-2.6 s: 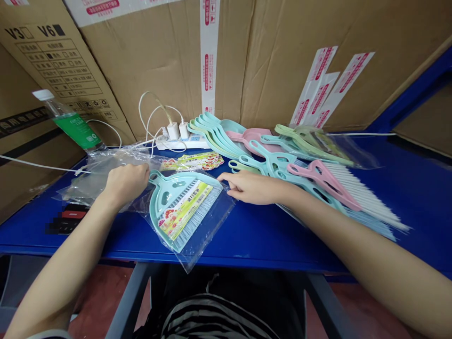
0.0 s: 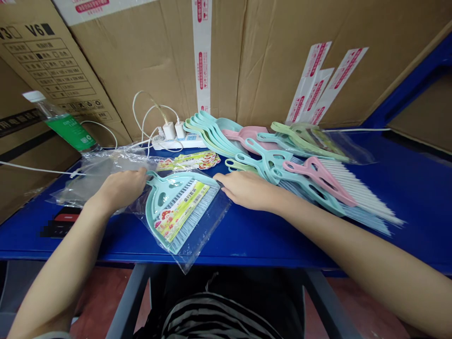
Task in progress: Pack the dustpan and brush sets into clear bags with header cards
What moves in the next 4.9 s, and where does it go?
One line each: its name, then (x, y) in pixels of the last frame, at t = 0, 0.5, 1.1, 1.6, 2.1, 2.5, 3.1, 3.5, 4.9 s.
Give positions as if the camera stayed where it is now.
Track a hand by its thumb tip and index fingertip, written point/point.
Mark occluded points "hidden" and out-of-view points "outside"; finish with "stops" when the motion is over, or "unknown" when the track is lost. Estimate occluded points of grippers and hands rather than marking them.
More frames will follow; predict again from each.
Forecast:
right hand: (228, 186)/(220, 189) (223, 181)/(207, 180) (223, 196)/(201, 181) (226, 196)/(204, 181) (225, 198)/(204, 182) (227, 205)/(204, 180) (227, 205)/(205, 179) (223, 202)/(205, 179) (222, 201)/(207, 190)

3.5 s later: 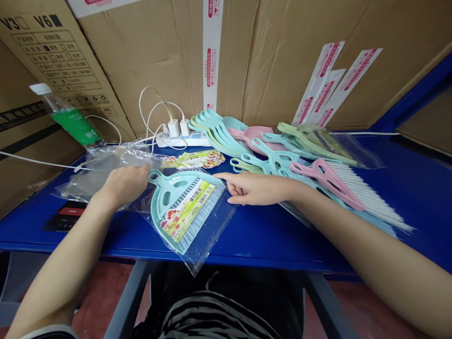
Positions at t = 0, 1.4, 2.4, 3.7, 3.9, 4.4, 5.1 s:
right hand: (228, 201)/(210, 177) (227, 200)/(211, 189) (224, 198)/(212, 178) (230, 196)/(210, 177) (231, 198)/(210, 177) (233, 196)/(208, 178) (241, 181)/(225, 180)

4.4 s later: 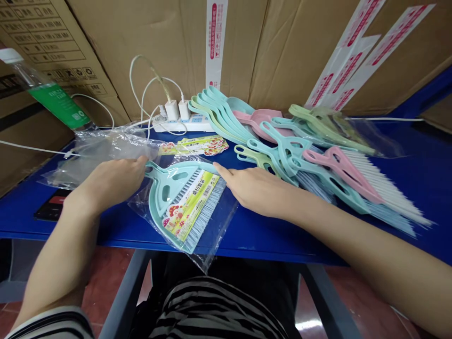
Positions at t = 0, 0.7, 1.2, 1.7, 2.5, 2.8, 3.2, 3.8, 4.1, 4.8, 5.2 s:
right hand: (236, 186)/(209, 167) (246, 169)/(227, 168) (249, 170)/(229, 167) (242, 169)/(225, 173) (246, 177)/(235, 179) (242, 173)/(234, 176) (240, 175)/(235, 180) (241, 174)/(238, 181) (242, 174)/(241, 182) (240, 174)/(241, 181) (237, 176)/(236, 182)

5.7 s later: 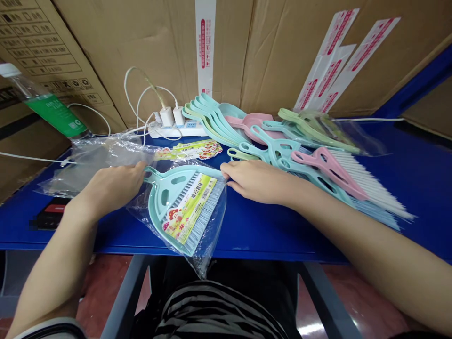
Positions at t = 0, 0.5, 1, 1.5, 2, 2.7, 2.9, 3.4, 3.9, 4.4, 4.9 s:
light blue dustpan and brush set in clear bag: (184, 203) (185, 203) (185, 203) (186, 203) (187, 203) (185, 205) (179, 208) stops
left hand: (137, 174)/(136, 175) (136, 176)/(137, 176) (136, 176)/(137, 175) (134, 180)/(140, 176) (136, 178)/(138, 174) (140, 175)/(138, 175) (139, 176)/(140, 173) (140, 174)/(140, 173) (139, 176)/(140, 174) (139, 175)/(140, 173) (199, 214)/(214, 200)
right hand: (230, 181)/(226, 183) (232, 181)/(226, 183) (235, 180)/(226, 183) (235, 181)/(225, 183) (236, 179)/(226, 182) (222, 177)/(228, 186) (222, 180)/(229, 190) (220, 193)/(214, 193) (222, 205)/(217, 199) (213, 188)/(209, 193) (217, 182)/(200, 180)

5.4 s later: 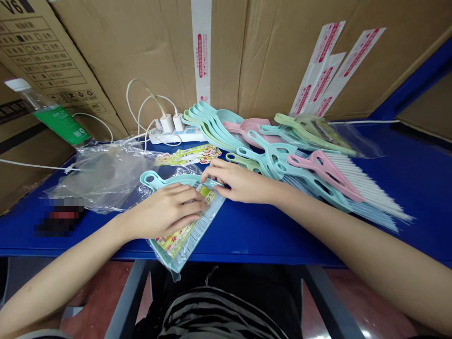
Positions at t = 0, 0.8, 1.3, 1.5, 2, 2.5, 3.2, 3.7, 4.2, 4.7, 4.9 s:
light blue dustpan and brush set in clear bag: (178, 214) (179, 213) (179, 214) (184, 209) (206, 196) (210, 192) (209, 191) (207, 189) stops
left hand: (200, 216)/(208, 213) (196, 212)/(205, 213) (187, 215)/(202, 227) (182, 225)/(198, 234) (180, 268)/(191, 236) (188, 222)/(190, 222) (185, 219)/(190, 226) (185, 210)/(192, 221) (183, 203)/(188, 211) (181, 200)/(194, 209) (181, 202)/(198, 211)
right hand: (216, 187)/(203, 187) (218, 186)/(208, 193) (221, 187)/(212, 193) (230, 190)/(221, 195) (256, 208)/(248, 209) (258, 200)/(254, 206) (248, 203)/(227, 201) (210, 211)/(213, 205) (219, 205)/(215, 201) (229, 203)/(222, 212) (228, 203)/(222, 211)

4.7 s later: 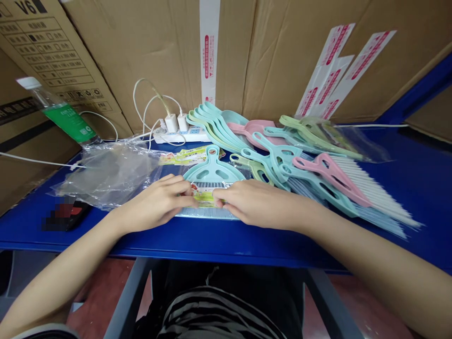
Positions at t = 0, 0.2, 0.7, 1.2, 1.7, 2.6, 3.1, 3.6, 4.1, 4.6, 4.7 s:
left hand: (185, 199)/(197, 208) (185, 202)/(201, 211) (184, 203)/(203, 211) (180, 202)/(197, 214) (184, 202)/(189, 210) stops
right hand: (232, 203)/(225, 212) (231, 204)/(225, 212) (230, 204)/(221, 208) (227, 204)/(219, 204) (228, 205)/(216, 203) (228, 206)/(213, 202) (228, 207)/(212, 200) (229, 207)/(213, 202) (230, 206)/(215, 205) (233, 205)/(219, 205) (234, 205)/(222, 208)

